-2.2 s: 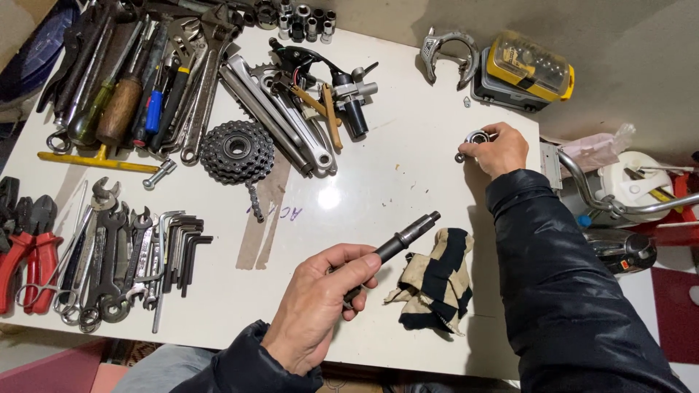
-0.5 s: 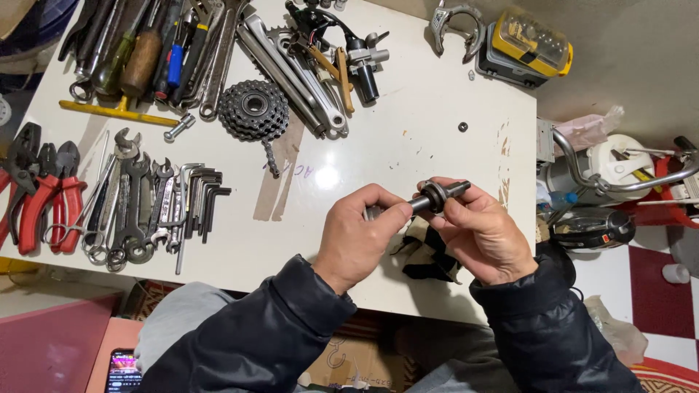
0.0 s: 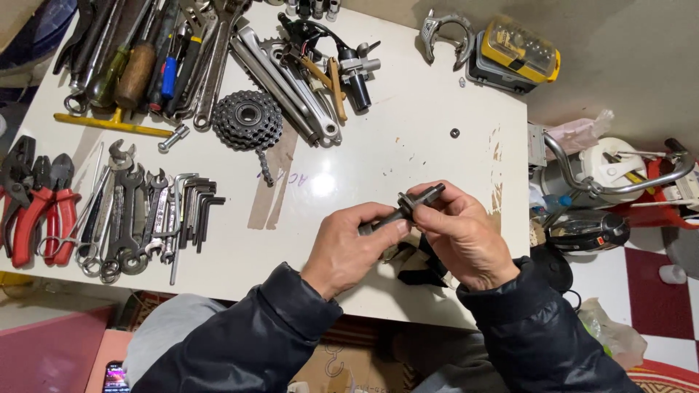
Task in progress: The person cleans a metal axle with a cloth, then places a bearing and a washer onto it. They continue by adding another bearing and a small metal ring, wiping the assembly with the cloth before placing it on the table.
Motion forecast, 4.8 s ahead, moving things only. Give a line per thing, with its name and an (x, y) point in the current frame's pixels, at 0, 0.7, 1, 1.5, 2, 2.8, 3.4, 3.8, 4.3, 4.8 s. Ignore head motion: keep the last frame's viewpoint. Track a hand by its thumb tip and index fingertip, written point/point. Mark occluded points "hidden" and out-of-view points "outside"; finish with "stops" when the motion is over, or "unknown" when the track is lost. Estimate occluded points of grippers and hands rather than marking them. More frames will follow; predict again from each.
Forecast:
dark metal axle: (393, 216) (396, 210) (390, 207) (392, 207) (397, 222) (395, 229) stops
round metal bearing cup: (406, 206) (413, 202) (407, 198) (407, 199) (413, 214) (416, 225) stops
small dark metal nut: (454, 133) (455, 130) (455, 140) (456, 168) (448, 193) (453, 210) (451, 218) (454, 215) stops
left hand: (408, 224)/(404, 219) (405, 207)/(405, 181) (405, 206)/(402, 182) (405, 197)/(401, 188) (411, 210)/(409, 204) (415, 235)/(410, 207) (410, 233)/(412, 215) (418, 238)/(412, 205) (414, 233)/(406, 203) (411, 234)/(409, 208)
right hand: (415, 209)/(413, 189) (447, 132)/(451, 126) (452, 141)/(456, 142) (468, 170)/(461, 160) (456, 199)/(453, 179) (457, 215)/(450, 207) (455, 228)/(447, 209) (459, 206)/(449, 229) (462, 220)/(451, 204) (456, 223)/(446, 202)

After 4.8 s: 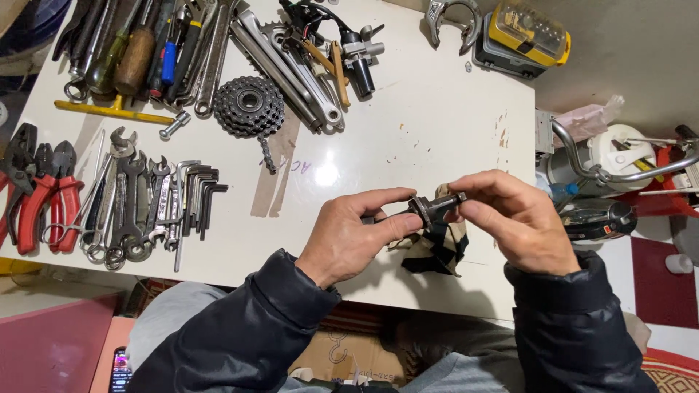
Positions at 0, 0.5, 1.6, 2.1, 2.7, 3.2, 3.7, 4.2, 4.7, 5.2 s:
small dark metal nut: (461, 198) (457, 198) (457, 199) (454, 193) (457, 197) (450, 195) (443, 199) stops
left hand: (417, 221)/(415, 195) (416, 217)/(409, 191) (416, 220)/(412, 214) (412, 217)/(412, 224) (416, 219)/(420, 227) (411, 220)/(410, 217) (413, 217)/(408, 217) (412, 220)/(404, 213) (414, 225)/(405, 210) (419, 218)/(415, 215)
right hand: (463, 209)/(452, 189) (461, 215)/(447, 186) (466, 199)/(445, 190) (463, 204)/(447, 183) (459, 206)/(442, 189) (462, 199)/(445, 184) (453, 195)/(435, 190) (455, 190)/(436, 207) (452, 191)/(440, 210) (454, 196)/(442, 189)

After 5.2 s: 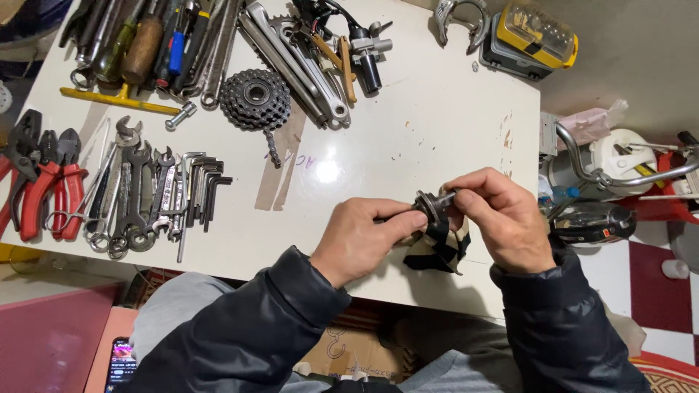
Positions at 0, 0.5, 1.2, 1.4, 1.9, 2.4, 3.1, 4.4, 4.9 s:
dark metal axle: (408, 215) (397, 201) (387, 228) (400, 241) (400, 258) (395, 257) (402, 222) (406, 214) (410, 218)
round metal bearing cup: (428, 207) (413, 187) hidden hidden hidden hidden (417, 203) (423, 204) (432, 211)
small dark metal nut: (452, 196) (439, 163) hidden hidden hidden hidden hidden hidden hidden
black and beige cloth: (437, 241) (433, 231) (440, 204) (441, 217) (438, 220) (442, 226) (459, 199) (471, 192) (463, 202)
left hand: (427, 217)/(423, 214) (405, 192)/(409, 207) (412, 224)/(408, 240) (404, 241)/(404, 253) (423, 251)/(415, 264) (421, 245)/(411, 257) (412, 205)/(417, 227) (408, 212)/(406, 223) (424, 226)/(416, 228)
right hand: (463, 196)/(450, 189) (418, 256)/(439, 214) (469, 211)/(472, 177) (449, 198)/(446, 190) (460, 195)/(454, 193) (460, 203)/(460, 195) (503, 177)/(489, 160) (511, 153)/(484, 159) (477, 158)/(450, 156)

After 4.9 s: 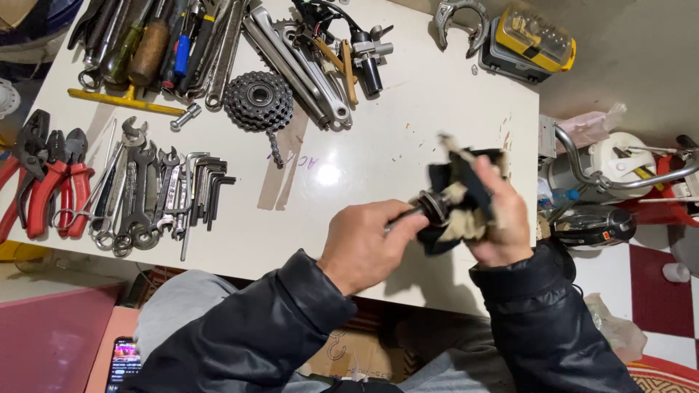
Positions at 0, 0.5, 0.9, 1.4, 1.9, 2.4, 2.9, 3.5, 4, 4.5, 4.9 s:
dark metal axle: (411, 213) (413, 214) (407, 235) (409, 221) (413, 227) (417, 232) (407, 240) (405, 227) (403, 217) (407, 222) (407, 229)
black and beige cloth: (462, 196) (451, 209) (453, 216) (463, 202) (447, 229) (444, 233) (447, 214) (448, 217) (485, 180) (437, 213) (450, 191)
left hand: (424, 220)/(417, 223) (427, 221)/(413, 214) (420, 222)/(418, 230) (414, 213)/(415, 224) (415, 234)/(409, 228) (417, 240)/(409, 227) (427, 220)/(422, 238) (428, 237)/(416, 256) (410, 205)/(418, 225) (412, 231)/(400, 229) (418, 207)/(420, 222)
right hand: (475, 154)/(449, 152) (448, 181)/(457, 193) (454, 199)/(459, 190) (481, 188)/(475, 176) (437, 205)/(441, 206) (436, 210)/(439, 205) (455, 198)/(455, 189) (459, 203)/(465, 192) (526, 153)/(497, 152) (437, 179)/(434, 186) (463, 192)/(464, 178)

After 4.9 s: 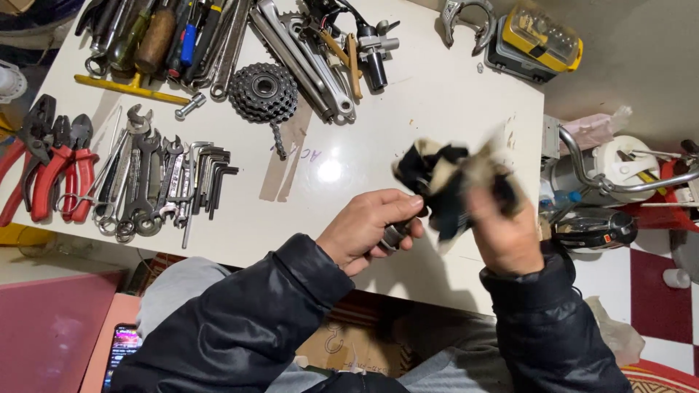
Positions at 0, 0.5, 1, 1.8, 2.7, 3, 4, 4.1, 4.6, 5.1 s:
dark metal axle: (408, 221) (408, 206) (418, 222) (413, 203) (391, 184) (392, 184) (418, 202) (423, 206) (413, 205) (398, 183)
round metal bearing cup: (424, 192) (424, 192) hidden hidden (400, 162) (403, 162) hidden hidden (432, 187) (410, 164)
small dark metal nut: (449, 173) (448, 174) hidden hidden (416, 134) (420, 133) hidden hidden hidden (427, 136)
black and beige cloth: (453, 183) (488, 170) (448, 198) (454, 185) (428, 201) (441, 194) (452, 202) (450, 206) (466, 176) (463, 186)
left hand: (421, 199)/(422, 214) (410, 196)/(415, 216) (422, 227)/(411, 227) (421, 212)/(410, 211) (388, 169)/(405, 189) (388, 168)/(403, 187) (428, 208)/(422, 202) (420, 214)/(419, 200) (420, 188)/(424, 210) (397, 171)/(407, 188)
right hand: (465, 185)/(467, 171) (524, 145)/(490, 135) (452, 183)/(457, 177) (442, 171)/(451, 175) (444, 207)/(451, 201) (452, 195)/(463, 195) (457, 180)/(452, 188) (449, 177)/(451, 195) (490, 168)/(484, 163) (491, 179)/(490, 151)

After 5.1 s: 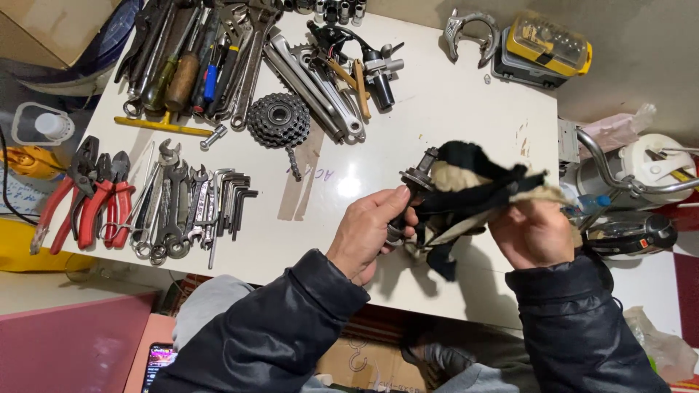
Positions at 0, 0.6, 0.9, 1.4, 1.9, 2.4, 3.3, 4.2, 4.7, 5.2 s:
dark metal axle: (407, 199) (405, 203) (410, 209) (425, 220) hidden hidden (421, 254) (418, 221) (417, 205) (433, 201)
round metal bearing cup: (417, 180) (415, 184) (423, 190) (445, 210) hidden hidden hidden hidden (430, 186) (450, 182)
small dark metal nut: (433, 153) (432, 156) (443, 164) hidden hidden hidden hidden hidden (447, 160) (465, 162)
black and beige cloth: (472, 199) (438, 235) (491, 198) (478, 215) (476, 230) (468, 249) (477, 238) (463, 242) (442, 230) (443, 225)
left hand: (405, 188)/(416, 203) (406, 189)/(418, 204) (411, 193)/(424, 213) (440, 219)/(443, 226) (429, 229)/(436, 227) (427, 243)/(422, 229) (436, 238)/(439, 262) (422, 244)/(416, 241) (416, 197)/(421, 222) (423, 228)/(425, 204)
right hand: (500, 191)/(496, 164) (444, 245)/(434, 220) (513, 198)/(511, 181) (464, 203)/(459, 181) (473, 206)/(466, 208) (465, 212)/(458, 237) (468, 212)/(467, 207) (457, 206)/(452, 231) (455, 223)/(441, 211) (445, 209)/(434, 204)

